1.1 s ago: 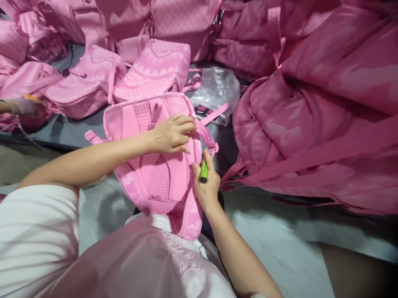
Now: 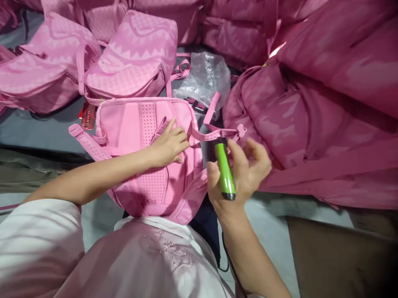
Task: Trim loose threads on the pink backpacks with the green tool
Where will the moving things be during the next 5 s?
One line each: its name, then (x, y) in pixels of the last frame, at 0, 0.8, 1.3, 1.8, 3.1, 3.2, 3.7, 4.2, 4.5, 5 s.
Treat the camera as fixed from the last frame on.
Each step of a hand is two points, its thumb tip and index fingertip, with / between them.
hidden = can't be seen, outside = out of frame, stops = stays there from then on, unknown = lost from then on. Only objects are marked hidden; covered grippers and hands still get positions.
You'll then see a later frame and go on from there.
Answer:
pink backpack with padded mesh back: (151, 157) (150, 147) (150, 147) (151, 150) (159, 184) (158, 183) (162, 180) (162, 175) (161, 172) (160, 171)
green corded trimming tool: (225, 169) (209, 159) (212, 157) (210, 159) (156, 194) (159, 189) (171, 170) (163, 160) (169, 160) (161, 161)
left hand: (184, 159)/(181, 149) (185, 156)/(182, 154) (186, 156)/(182, 155) (182, 156)/(180, 148) (145, 149)/(149, 126) (147, 149)/(151, 123) (152, 151)/(167, 126) (152, 146)/(164, 124) stops
right hand: (209, 161)/(224, 140) (196, 151)/(195, 156) (196, 151)/(194, 156) (195, 151)/(193, 154) (147, 179)/(141, 178) (149, 181)/(144, 176) (158, 168)/(159, 156) (155, 162)/(153, 159) (162, 162)/(160, 158) (156, 162)/(153, 158)

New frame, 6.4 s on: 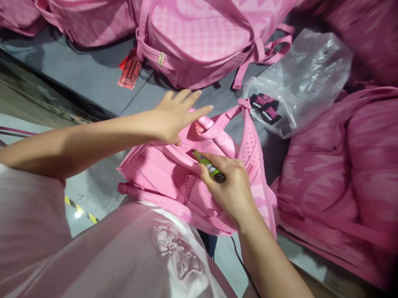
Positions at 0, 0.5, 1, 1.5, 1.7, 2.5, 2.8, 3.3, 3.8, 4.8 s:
pink backpack with padded mesh back: (196, 174) (201, 175) (206, 177) (209, 178) (206, 176) (209, 173) (210, 173) (210, 175) (208, 175) (204, 172)
green corded trimming tool: (208, 166) (194, 160) (194, 158) (188, 156) (186, 156) (183, 153) (186, 153) (192, 157) (192, 157) (189, 158)
left hand: (184, 145)/(215, 111) (175, 142)/(214, 109) (168, 133)/(212, 112) (169, 129)/(211, 111) (170, 128)/(212, 111) (172, 128)/(210, 111) (173, 128)/(210, 111) (172, 126)/(212, 111) (173, 128)/(211, 111) (173, 129)/(211, 111)
right hand: (198, 163)/(193, 154) (186, 159)/(184, 149) (187, 158)/(184, 147) (182, 155)/(177, 144) (180, 153)/(175, 143) (179, 152)/(175, 141) (179, 153)/(174, 142) (186, 156)/(182, 146) (183, 155)/(175, 146) (185, 154)/(176, 146)

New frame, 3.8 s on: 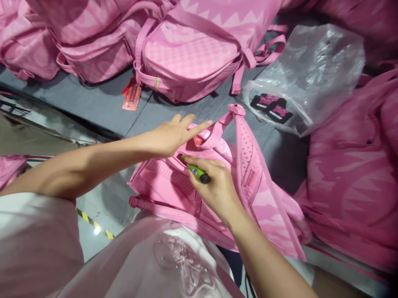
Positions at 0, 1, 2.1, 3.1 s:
pink backpack with padded mesh back: (216, 186) (211, 183) (206, 185) (200, 224)
green corded trimming tool: (195, 170) (193, 171) hidden (248, 183)
black patch with pink logo: (279, 112) (279, 112) (282, 102) (204, 163)
left hand: (174, 141)/(210, 122) (175, 142)/(210, 122) (171, 139)/(205, 122) (202, 160)/(200, 158)
right hand: (187, 168)/(178, 160) (188, 167)/(178, 160) (278, 116)/(277, 114) (228, 173)/(218, 169)

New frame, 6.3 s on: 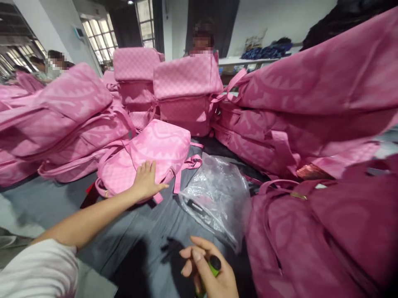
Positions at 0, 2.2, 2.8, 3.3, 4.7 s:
green corded trimming tool: (210, 270) outside outside outside hidden
pink backpack with checkered front: (146, 159) outside outside outside outside
left hand: (165, 183)/(154, 158) outside (122, 266)/(129, 243) (138, 293)/(147, 265) (136, 271)/(140, 237)
right hand: (194, 255)/(189, 246) outside outside outside (157, 290)/(159, 282)

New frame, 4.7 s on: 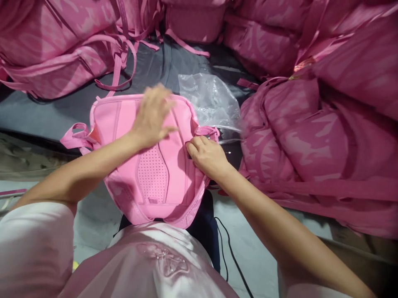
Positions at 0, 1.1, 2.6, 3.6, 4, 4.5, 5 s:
green corded trimming tool: hidden (225, 164) (218, 157) (219, 164) (289, 240) (177, 188) (192, 178)
pink backpack with checkered front: (149, 161) (151, 154) (149, 148) (153, 163) (156, 195) (176, 192) (173, 182)
left hand: (178, 130)/(173, 114) (191, 159)/(183, 151) (194, 156)/(184, 153) (176, 143)/(173, 134) (176, 186)/(156, 182) (159, 151)/(167, 125) (173, 158)/(185, 125)
right hand: (190, 146)/(187, 147) (209, 153)/(211, 155) (202, 149)/(201, 152) (202, 154)/(202, 153) (224, 200)/(252, 188) (171, 181)/(161, 176) (178, 174)/(181, 161)

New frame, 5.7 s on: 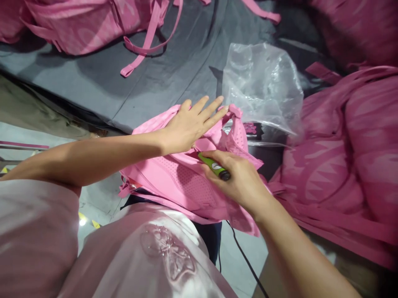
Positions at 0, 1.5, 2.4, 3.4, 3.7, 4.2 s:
green corded trimming tool: (214, 166) (204, 164) (188, 159) (185, 157) (184, 156) (178, 154)
pink backpack with checkered front: (193, 170) (193, 167) (198, 175) (201, 174) (201, 173) (198, 172)
left hand: (195, 139)/(227, 110) (196, 132)/(222, 110) (173, 143)/(207, 104) (165, 140)/(204, 107) stops
right hand: (201, 165)/(198, 157) (194, 161)/(196, 157) (181, 157)/(182, 151) (175, 155)/(175, 147) (173, 151)/(173, 147) (172, 151)/(171, 145)

